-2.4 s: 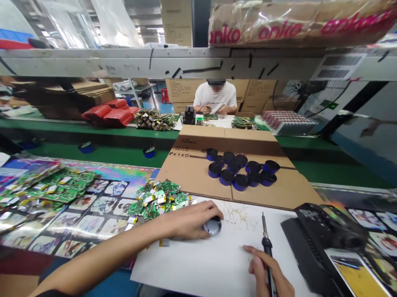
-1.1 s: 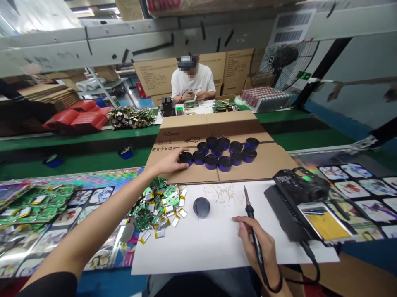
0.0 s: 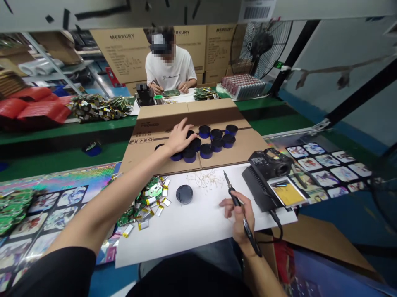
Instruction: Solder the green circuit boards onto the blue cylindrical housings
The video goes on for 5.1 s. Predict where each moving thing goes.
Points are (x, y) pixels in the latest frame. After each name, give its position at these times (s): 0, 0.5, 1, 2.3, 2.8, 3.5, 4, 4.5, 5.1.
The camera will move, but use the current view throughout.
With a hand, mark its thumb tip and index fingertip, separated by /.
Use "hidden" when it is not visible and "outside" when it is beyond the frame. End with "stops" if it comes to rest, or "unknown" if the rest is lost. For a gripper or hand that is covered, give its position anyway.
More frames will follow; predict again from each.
black soldering iron: (233, 193) (234, 191) (231, 193) (216, 185) (198, 176) (227, 181) (214, 184) (218, 188) (209, 185)
green circuit board with battery: hidden hidden hidden (146, 172) (175, 193) (209, 196) (197, 198) (200, 199) (192, 202)
left hand: (195, 134)/(192, 128) (167, 195)/(171, 190) (182, 205)/(187, 185) (153, 166)/(154, 168) (175, 186)/(174, 182) (186, 211)/(194, 188) (187, 203)/(188, 204) (190, 200)/(190, 202) (191, 198)/(191, 199)
right hand: (237, 206)/(232, 195) (232, 198)/(236, 191) (229, 206)/(234, 197) (203, 202)/(202, 195) (177, 200)/(177, 194) (207, 204)/(213, 191) (200, 207)/(200, 194) (203, 211)/(202, 198) (197, 205)/(196, 196)

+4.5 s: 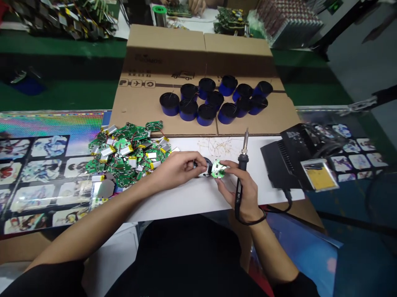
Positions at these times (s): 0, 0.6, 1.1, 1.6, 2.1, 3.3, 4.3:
black soldering iron: (243, 161) (234, 157) (231, 150) (232, 150) (232, 152) (246, 185) (234, 185)
green circuit board with battery: (218, 170) (208, 172) (206, 173) (205, 172) (206, 170) stops
right hand: (217, 181)/(223, 170) (214, 176)/(218, 167) (211, 169)/(218, 161) (213, 168)/(218, 163) (212, 171)/(218, 166) (252, 184)/(252, 179) (238, 186)/(238, 182)

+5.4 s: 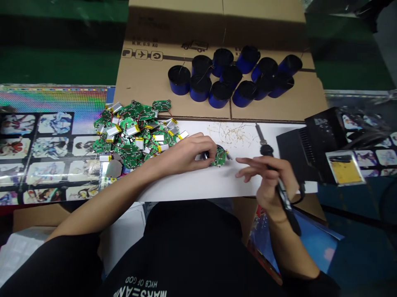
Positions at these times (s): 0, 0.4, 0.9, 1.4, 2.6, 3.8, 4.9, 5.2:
black soldering iron: (267, 152) (249, 147) (247, 142) (249, 147) (259, 186) (247, 187) (270, 170) (268, 171)
green circuit board with battery: (219, 157) (220, 156) (221, 152) (221, 156) (225, 152) stops
left hand: (213, 159)/(212, 162) (216, 159)/(214, 161) (218, 160)/(218, 160) stops
right hand: (263, 171)/(254, 160) (222, 168)/(231, 158) (220, 162)/(230, 154) (221, 169)/(231, 157) (267, 194)/(267, 186) (253, 194)/(252, 189) (263, 181)/(277, 175) (264, 183)/(276, 176)

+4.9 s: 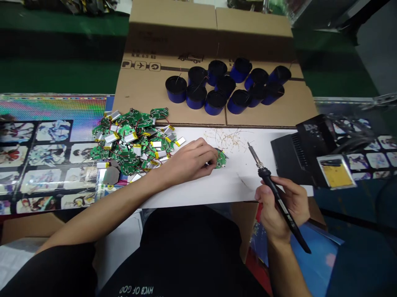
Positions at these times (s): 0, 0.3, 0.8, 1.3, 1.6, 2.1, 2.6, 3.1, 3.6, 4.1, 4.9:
black soldering iron: (265, 175) (263, 176) (265, 171) (269, 171) (261, 169) (192, 142) (236, 145) (318, 148) (268, 148) (275, 145) (223, 156)
blue cylindrical housing: (215, 157) (217, 157) (216, 156) (210, 163) (124, 100) (63, 62) (45, 71) stops
green circuit board with battery: (220, 158) (222, 159) (222, 159) (220, 162) (130, 85) (67, 52) (58, 64) stops
blue cylindrical housing: (176, 89) (176, 89) (176, 89) (176, 89) (176, 89) (176, 89) (175, 88) (202, 163) (203, 169) (200, 163) (206, 163)
green circuit board with battery: hidden hidden hidden hidden hidden hidden (191, 157) (226, 155) (227, 154) (237, 158) (206, 169)
left hand: (215, 162)/(215, 166) (216, 163)/(216, 166) (213, 163)/(214, 167) (212, 172)/(214, 165) (161, 124)/(146, 108) (94, 77)/(78, 65) (183, 99)/(176, 80) (210, 176)/(216, 145) (232, 157)/(225, 146) (210, 160)/(207, 154) (205, 163)/(203, 165)
right hand: (259, 186)/(272, 179) (259, 188)/(271, 181) (255, 184)/(253, 177) (250, 178)/(249, 171) (233, 179)/(239, 173) (180, 162)/(176, 156) (215, 163)/(212, 161) (252, 164)/(276, 166) (220, 168)/(240, 163) (229, 169)/(247, 159) (208, 177)/(209, 168)

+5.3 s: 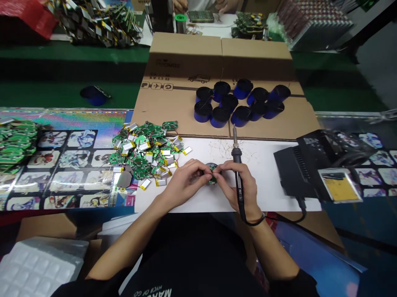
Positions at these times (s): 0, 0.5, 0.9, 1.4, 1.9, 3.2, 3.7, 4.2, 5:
black soldering iron: (237, 154) (235, 159) (255, 165) (242, 185) (238, 187) (238, 188) (239, 188) (256, 167) (236, 163)
right hand: (216, 175)/(221, 168) (217, 178)/(220, 173) (268, 183)/(270, 160) (247, 187)/(249, 180) (243, 189)/(243, 185) (241, 190)/(243, 187) (244, 190)/(245, 186) (248, 183)/(244, 173) (218, 183)/(219, 174)

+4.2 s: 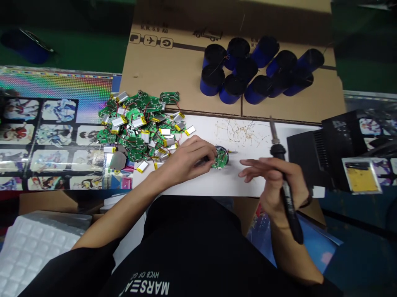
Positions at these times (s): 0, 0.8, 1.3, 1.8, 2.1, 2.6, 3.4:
black soldering iron: (278, 153) (250, 147) (245, 149) (251, 148) (278, 163) (248, 194) (247, 194)
right hand: (264, 171)/(261, 159) (225, 169)/(229, 159) (223, 168)/(225, 162) (226, 170)/(230, 158) (286, 185)/(284, 165) (251, 200)/(255, 195) (249, 200)/(252, 195)

